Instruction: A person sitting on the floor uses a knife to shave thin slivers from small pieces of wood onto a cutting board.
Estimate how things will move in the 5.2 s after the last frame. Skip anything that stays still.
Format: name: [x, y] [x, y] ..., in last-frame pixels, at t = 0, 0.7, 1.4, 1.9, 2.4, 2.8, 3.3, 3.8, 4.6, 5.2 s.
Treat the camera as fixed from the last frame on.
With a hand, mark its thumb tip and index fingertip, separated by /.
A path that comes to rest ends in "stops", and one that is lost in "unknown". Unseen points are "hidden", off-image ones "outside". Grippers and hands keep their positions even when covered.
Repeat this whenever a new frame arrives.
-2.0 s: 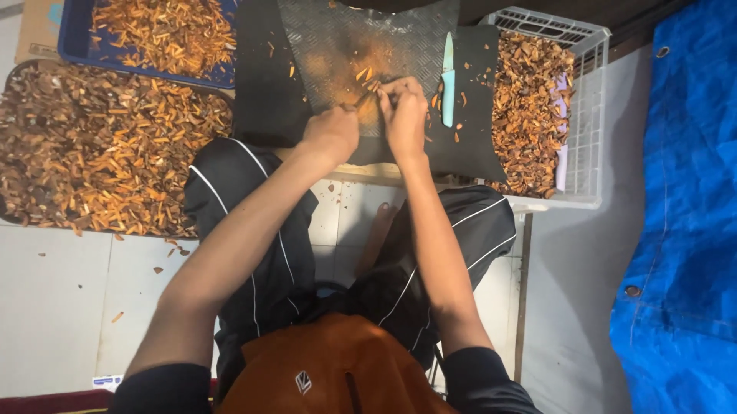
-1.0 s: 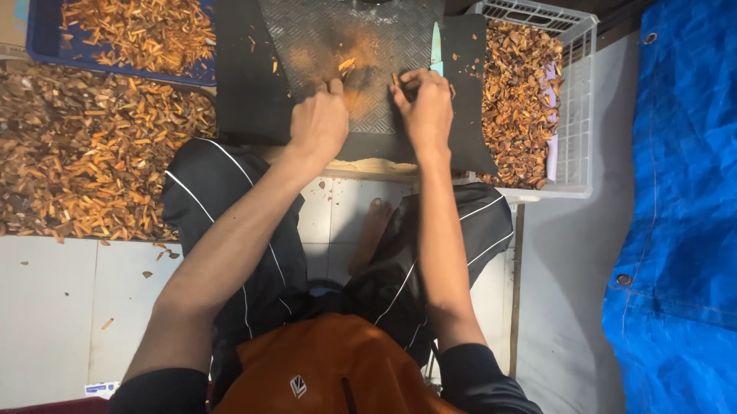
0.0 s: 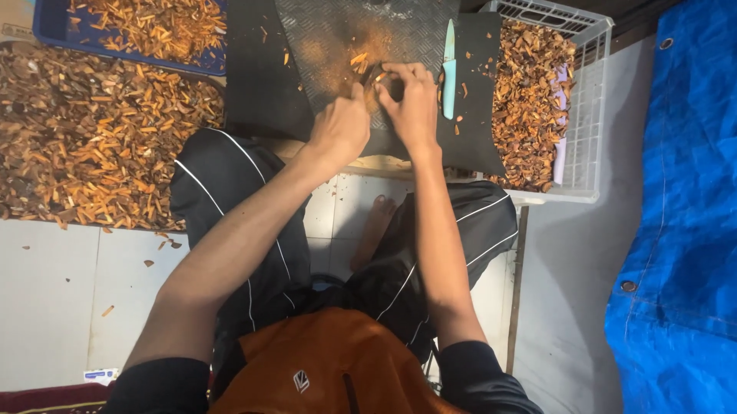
left hand: [361, 111]/[357, 94] [352, 115]/[356, 98] [353, 109]/[358, 102] [360, 105]/[362, 101] [357, 116]/[356, 109] [359, 113]/[360, 113] [352, 115]/[355, 107] [358, 109]/[354, 108] [345, 120]/[344, 124] [345, 111]/[346, 89]
right hand: [379, 85]/[384, 67] [381, 84]/[388, 69] [382, 86]/[387, 77] [381, 89]/[387, 79] [378, 95]/[385, 82] [374, 93]/[374, 91] [372, 94]/[374, 89] [369, 93]/[377, 99] [374, 93]/[377, 73] [442, 100]/[439, 88]

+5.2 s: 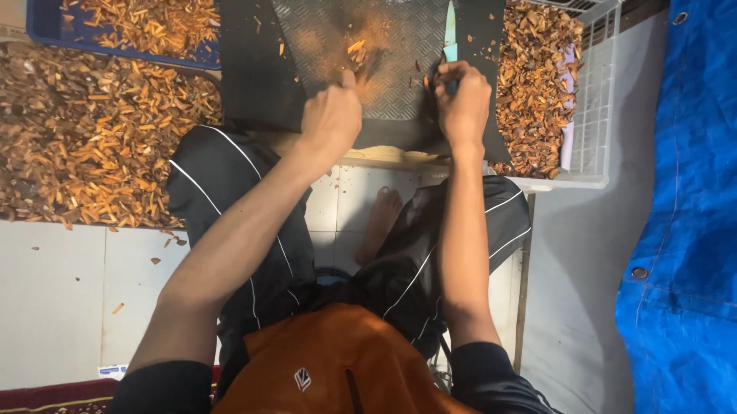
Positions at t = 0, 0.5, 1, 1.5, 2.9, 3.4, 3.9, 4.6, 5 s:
dark-bladed knife: [362, 69] [370, 65] [348, 55] [351, 70] [367, 74] [364, 68] [359, 68] [367, 73] [366, 67]
small wood piece: hidden hidden [428, 79] [388, 71] [379, 70] [381, 70] [381, 63] [382, 67] [380, 71]
left hand: [344, 102]/[345, 80] [361, 108]/[368, 86] [351, 92]/[338, 68] [342, 99]/[339, 106] [350, 116]/[356, 101] [359, 89]/[350, 84] [358, 89]/[350, 91] [353, 108]/[355, 99] [351, 113]/[356, 97]
right hand: [444, 88]/[440, 75] [426, 84]/[432, 74] [422, 80]/[431, 76] [391, 74]/[386, 66] [386, 79]/[389, 65] [383, 76]/[381, 62] [383, 67]/[392, 71] [391, 78]/[389, 77] [390, 80]/[383, 81]

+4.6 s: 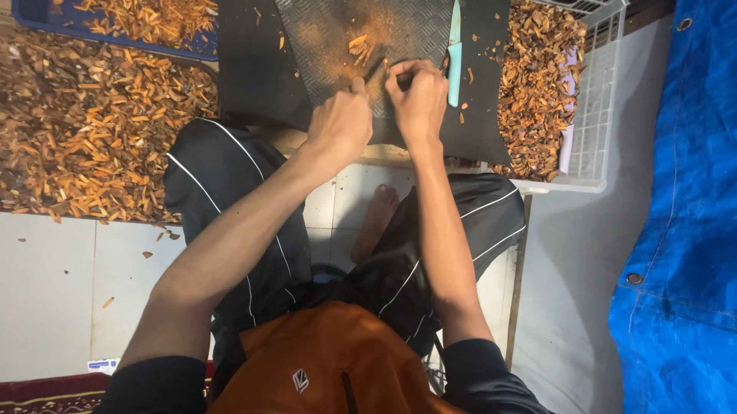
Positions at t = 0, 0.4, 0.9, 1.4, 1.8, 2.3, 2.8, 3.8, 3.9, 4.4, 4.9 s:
left hand: [355, 107]/[357, 98] [353, 112]/[358, 96] [354, 110]/[361, 99] [348, 108]/[359, 96] [364, 95]/[359, 96] [364, 95]/[359, 97] [349, 109]/[361, 93] [353, 98]/[359, 98] [350, 100]/[359, 97] [356, 101]/[363, 97] [341, 112]/[345, 97]

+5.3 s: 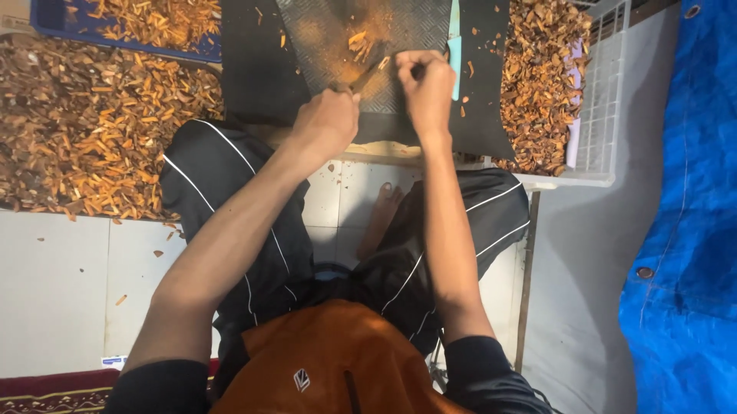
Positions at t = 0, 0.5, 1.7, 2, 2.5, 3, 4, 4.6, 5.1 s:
dark-bladed knife: [364, 78] [368, 68] [368, 62] [368, 71] [365, 65] [371, 69] [376, 74] [370, 76] [361, 63]
small wood piece: hidden hidden [420, 55] [397, 56] [381, 61] [380, 60] [381, 65] [378, 63] hidden
left hand: [356, 94]/[347, 111] [359, 98]/[349, 91] [360, 88]/[351, 86] [359, 92]/[350, 92] [362, 86]/[349, 85] [361, 103]/[359, 101] [362, 106]/[364, 100] [362, 101]/[356, 108] [342, 101]/[347, 106]
right hand: [408, 66]/[395, 62] [464, 63]/[450, 56] [429, 60]/[428, 60] [403, 56]/[402, 65] [394, 72]/[389, 72] [384, 68]/[385, 63] [388, 68]/[385, 71] [421, 53]/[408, 52] [417, 70]/[422, 56]

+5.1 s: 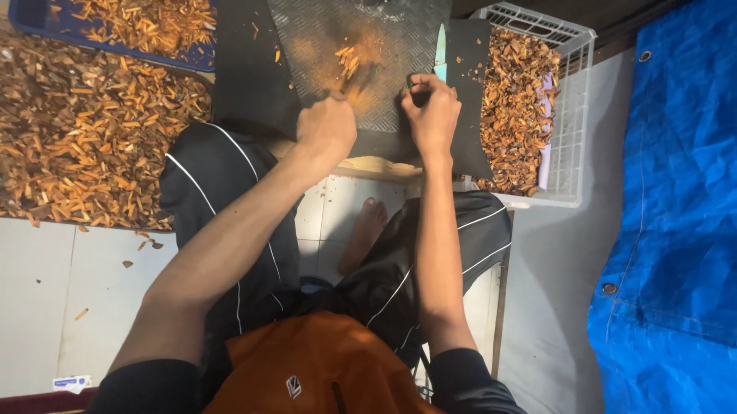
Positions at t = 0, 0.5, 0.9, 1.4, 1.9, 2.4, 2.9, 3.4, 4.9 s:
dark-bladed knife: [355, 83] [363, 89] [366, 92] [365, 90] [364, 90] [359, 90] [366, 93] stops
small wood piece: [405, 91] [391, 73] [380, 80] [400, 85] [385, 73] [384, 80] [377, 82] stops
left hand: [334, 117]/[339, 123] [353, 107]/[344, 113] [358, 112]/[346, 113] [356, 114]/[346, 114] [357, 112]/[347, 127] [352, 112]/[343, 123] [361, 109]/[354, 120] [354, 116]/[351, 113] [350, 129]/[356, 120]
right hand: [407, 93]/[412, 81] [396, 75]/[395, 76] [383, 86]/[379, 73] [407, 88]/[404, 84] [393, 77]/[386, 78] [393, 87]/[387, 80] [384, 87]/[385, 91] stops

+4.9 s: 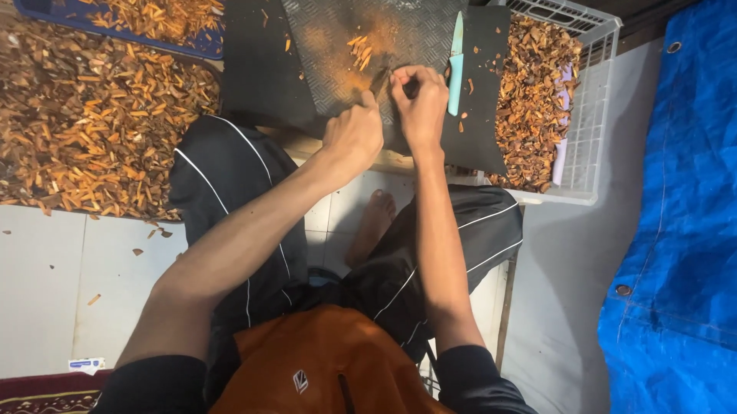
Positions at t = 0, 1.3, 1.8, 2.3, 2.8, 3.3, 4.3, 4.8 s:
dark-bladed knife: [379, 84] [379, 85] [375, 87] [342, 70] [374, 83] [380, 89] [385, 83] [373, 99]
small wood piece: hidden hidden hidden [402, 92] [395, 78] [393, 78] [394, 81] [393, 85]
left hand: [361, 123]/[367, 113] [364, 117]/[361, 106] [368, 119]/[354, 101] [335, 102]/[335, 79] [349, 125]/[357, 111] [364, 120]/[364, 116] [370, 115]/[371, 100] [344, 131]/[351, 119]
right hand: [397, 78]/[397, 78] [401, 82]/[395, 82] [414, 66]/[404, 65] [402, 96]/[405, 88] [396, 87]/[402, 72] [399, 81]/[397, 80] [401, 82]/[400, 90] [397, 82]/[396, 91]

